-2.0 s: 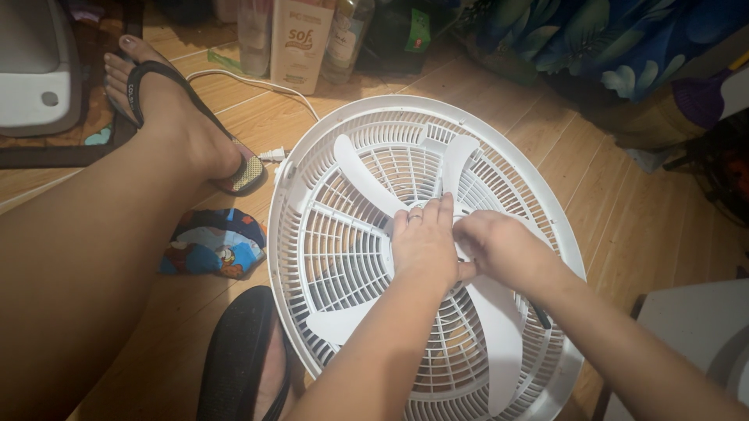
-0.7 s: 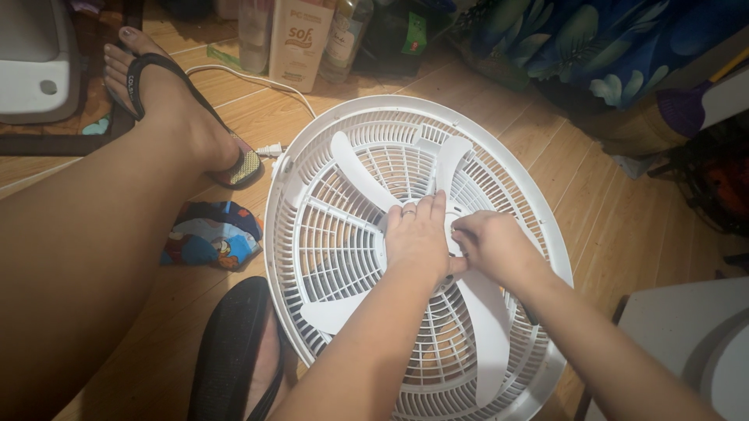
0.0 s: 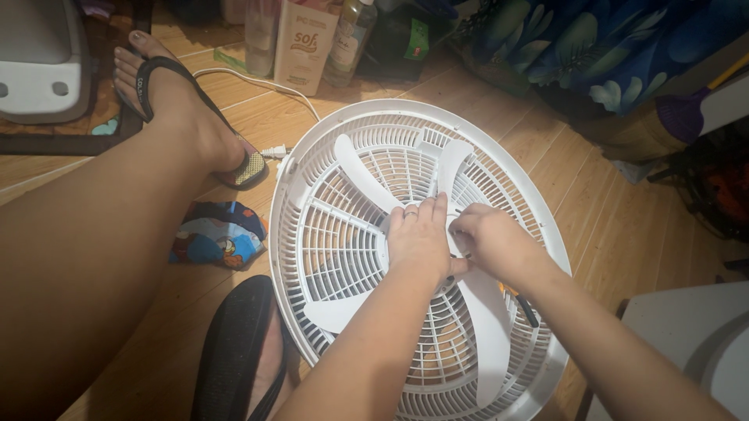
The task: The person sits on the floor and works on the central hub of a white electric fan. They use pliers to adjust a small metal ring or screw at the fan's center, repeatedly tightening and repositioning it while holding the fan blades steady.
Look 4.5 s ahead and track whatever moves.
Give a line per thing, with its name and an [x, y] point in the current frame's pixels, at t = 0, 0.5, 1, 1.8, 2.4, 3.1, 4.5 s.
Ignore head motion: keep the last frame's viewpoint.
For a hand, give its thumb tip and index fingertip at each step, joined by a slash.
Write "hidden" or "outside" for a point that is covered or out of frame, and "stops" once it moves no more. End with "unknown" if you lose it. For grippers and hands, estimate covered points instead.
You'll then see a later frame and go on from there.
left hand: [467, 272]/[437, 191] [460, 267]/[436, 189] [464, 270]/[435, 190] [467, 267]/[434, 187] [456, 257]/[434, 187] [459, 265]/[433, 186] [464, 267]/[436, 188]
right hand: [465, 243]/[455, 233] [460, 241]/[455, 232] [463, 235]/[455, 226] [460, 237]/[455, 228] [452, 227]/[465, 239] [455, 236]/[454, 227] [453, 235]/[457, 233]

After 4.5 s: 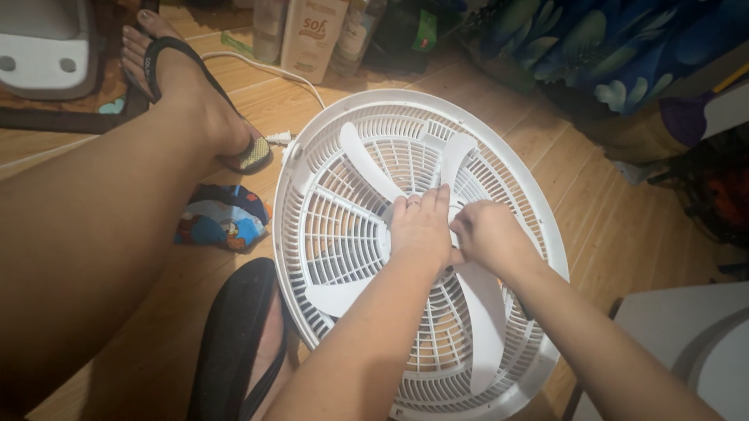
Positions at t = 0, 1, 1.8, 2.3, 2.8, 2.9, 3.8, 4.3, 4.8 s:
white five-blade fan rotor: [440, 229] [441, 230] [448, 230] [500, 271] [637, 382] [637, 382] hidden hidden hidden
small metal hub nut: [453, 225] [458, 225] [460, 225] [519, 274] [663, 392] [663, 392] hidden hidden hidden
left hand: [465, 260]/[440, 181] [468, 264]/[440, 184] [465, 264]/[440, 185] [528, 284]/[516, 238] outside/[730, 392] outside outside outside outside
right hand: [456, 228]/[460, 226] [467, 239]/[463, 216] [464, 234]/[467, 209] outside/[642, 400] outside outside outside outside outside

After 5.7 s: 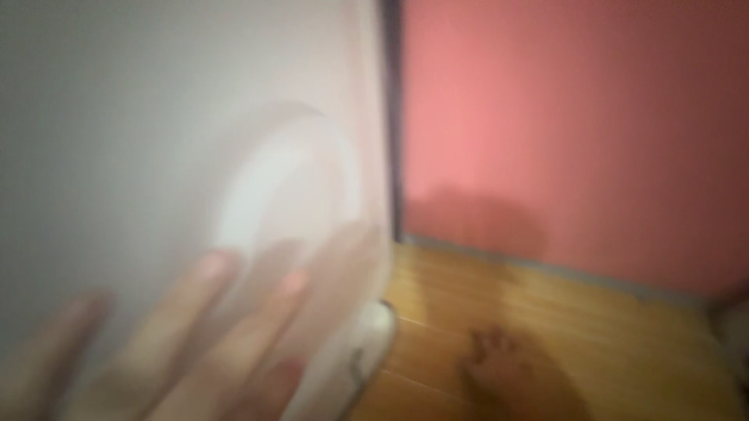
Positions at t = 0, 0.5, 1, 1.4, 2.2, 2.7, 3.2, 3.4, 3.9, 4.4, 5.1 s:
right hand: [462, 368]/[476, 337] outside outside outside unknown

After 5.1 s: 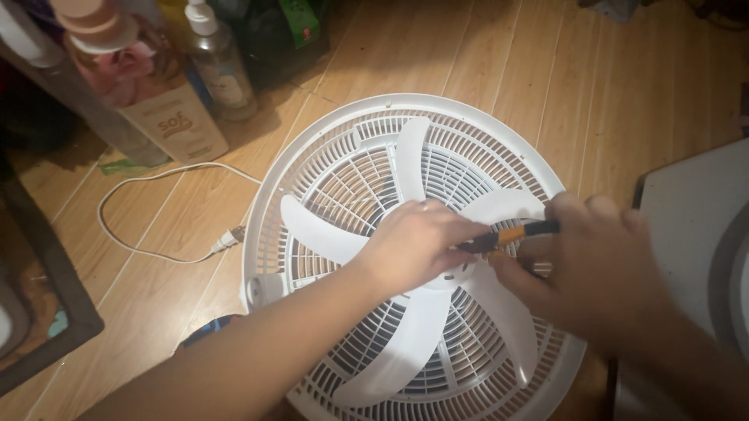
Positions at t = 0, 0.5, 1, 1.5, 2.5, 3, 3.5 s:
orange and black pliers: [507, 237] [495, 250] [476, 256] [463, 255] [455, 260] [450, 259] [435, 257]
left hand: [466, 262]/[482, 236] [461, 250]/[485, 213] [439, 271]/[436, 246] [442, 266]/[442, 244] [435, 256]/[442, 247] [432, 283]/[453, 215] [436, 287]/[451, 224]
right hand: [506, 278]/[528, 266] [481, 265]/[505, 262] [509, 278]/[515, 252] [501, 262]/[506, 248] [498, 273]/[507, 265] [503, 265]/[508, 264] [487, 263]/[490, 256]

